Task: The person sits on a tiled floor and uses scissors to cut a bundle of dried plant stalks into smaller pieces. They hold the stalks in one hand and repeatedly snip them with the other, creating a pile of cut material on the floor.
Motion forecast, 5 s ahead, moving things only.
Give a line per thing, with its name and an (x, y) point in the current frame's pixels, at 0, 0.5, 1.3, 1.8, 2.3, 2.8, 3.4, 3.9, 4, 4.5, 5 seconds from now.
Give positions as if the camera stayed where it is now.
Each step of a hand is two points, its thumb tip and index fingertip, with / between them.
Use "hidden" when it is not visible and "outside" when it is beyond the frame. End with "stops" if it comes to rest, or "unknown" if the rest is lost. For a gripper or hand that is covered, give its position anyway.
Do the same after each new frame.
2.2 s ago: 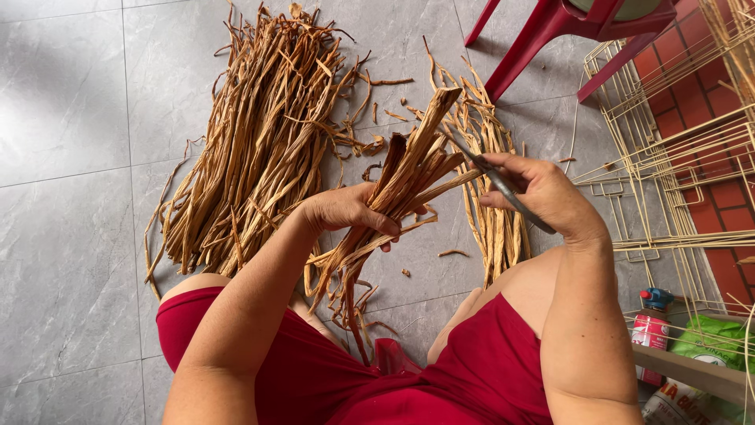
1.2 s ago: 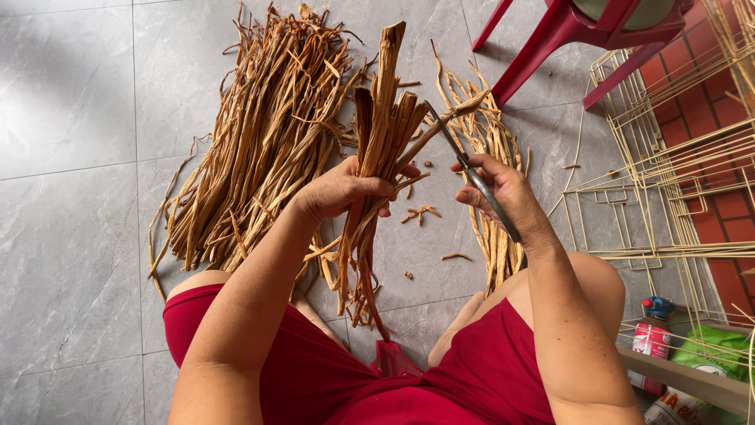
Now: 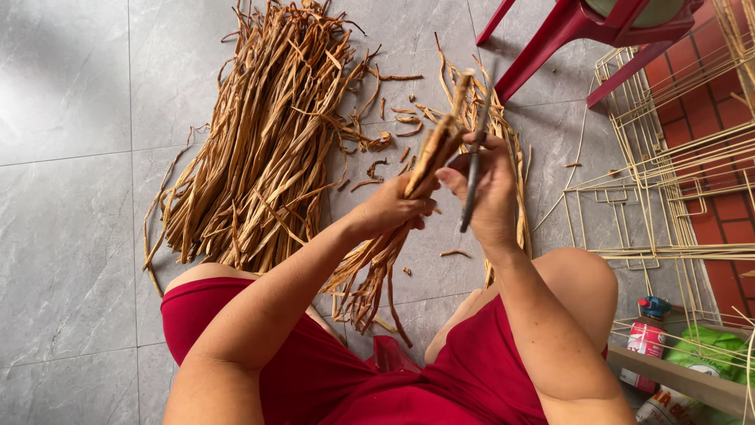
bundle of dried plant stalks: (401, 207) (405, 196) (402, 209) (409, 216) (406, 217) (404, 215) (399, 203) (377, 183) (372, 179) (366, 178) (369, 186)
large metal scissors: (477, 151) (475, 152) (457, 154) (462, 146) (460, 154) (470, 155) (505, 134) (515, 148) (496, 175) (480, 171) (456, 173)
left hand: (435, 202)/(437, 191) (423, 181)/(438, 180) (431, 195)/(432, 183) (433, 209)/(440, 194) (440, 210)/(441, 197) (437, 198)/(440, 187) (426, 176)/(438, 176) (406, 168)/(410, 161) (399, 163)/(402, 158) (394, 160)/(396, 155) (396, 167)/(389, 160)
right hand: (443, 169)/(470, 138) (444, 179)/(460, 149) (435, 176)/(453, 144) (440, 164)/(456, 136) (440, 168)/(455, 140) (446, 166)/(465, 140) (466, 158)/(486, 133) (489, 159)/(498, 139) (474, 180)/(479, 159) (461, 192)/(465, 180) (438, 209)/(457, 167)

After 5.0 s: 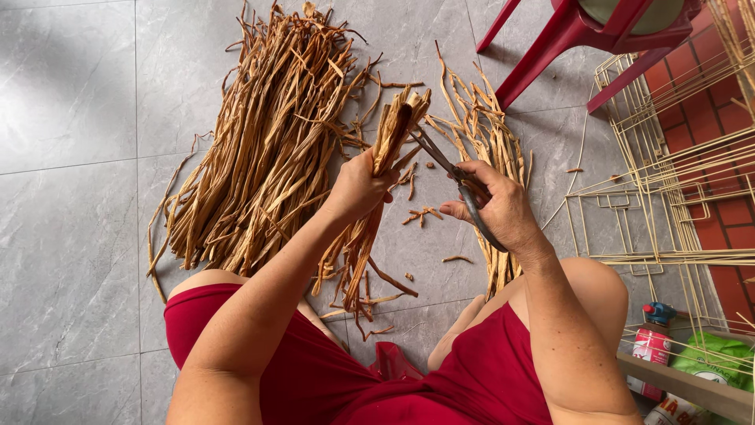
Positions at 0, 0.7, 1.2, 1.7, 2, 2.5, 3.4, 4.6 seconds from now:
bundle of dried plant stalks: (370, 191) (366, 188) (360, 187) (358, 181) (367, 195) (367, 198) (370, 207) (446, 191)
large metal scissors: (457, 177) (453, 178) (451, 179) (490, 167) (499, 162) (481, 171) (517, 153) (510, 120)
left hand: (397, 172)/(391, 165) (375, 162)/(371, 147) (372, 163)/(368, 136) (388, 169)/(386, 162) (400, 200)/(412, 184) (396, 203)/(398, 199) (402, 218)/(408, 206) (461, 194)/(447, 117)
right hand: (439, 213)/(457, 172) (440, 209)/(458, 177) (435, 213)/(456, 179) (467, 186)/(475, 169) (473, 181)/(484, 154) (462, 202)/(470, 170) (480, 179)/(492, 143) (465, 158)/(494, 122)

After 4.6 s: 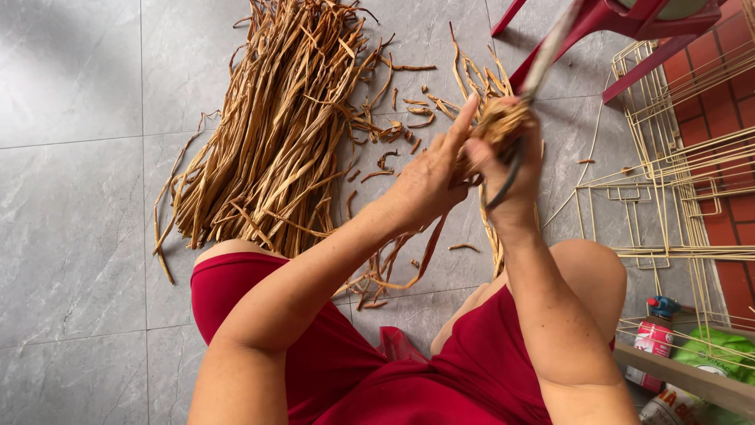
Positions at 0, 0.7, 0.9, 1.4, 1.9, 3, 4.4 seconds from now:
bundle of dried plant stalks: (454, 177) (452, 137) (423, 119) (399, 124) (370, 136) (391, 153) (376, 154)
large metal scissors: (525, 104) (648, 154) (667, 145) (602, 152) (581, 156) (563, 151) (531, 160)
left hand: (470, 181)/(460, 99) (400, 66)/(401, 57) (331, 42)/(336, 36) (284, 42)/(303, 27) (384, 97)/(413, 104) (419, 161)/(424, 164) (410, 163)/(410, 163)
right hand: (476, 143)/(508, 106) (553, 174)/(609, 136) (585, 172)/(621, 135) (583, 152)/(587, 143) (560, 175)/(565, 140) (540, 176)/(545, 139) (513, 187)/(515, 163)

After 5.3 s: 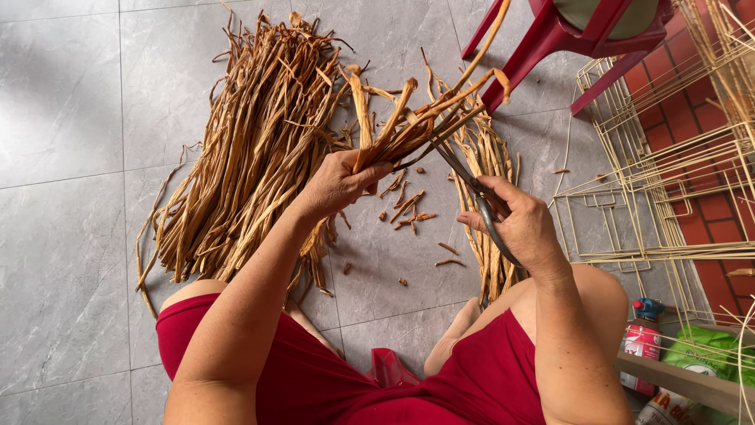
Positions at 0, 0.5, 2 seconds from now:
bundle of dried plant stalks: (357, 174) (359, 175) (340, 162)
large metal scissors: (474, 189) (494, 188) (490, 183)
left hand: (388, 166)/(385, 177) (386, 160)/(382, 180) (349, 145)/(368, 157)
right hand: (458, 221)/(476, 184) (472, 208)/(477, 179) (498, 190)/(469, 184)

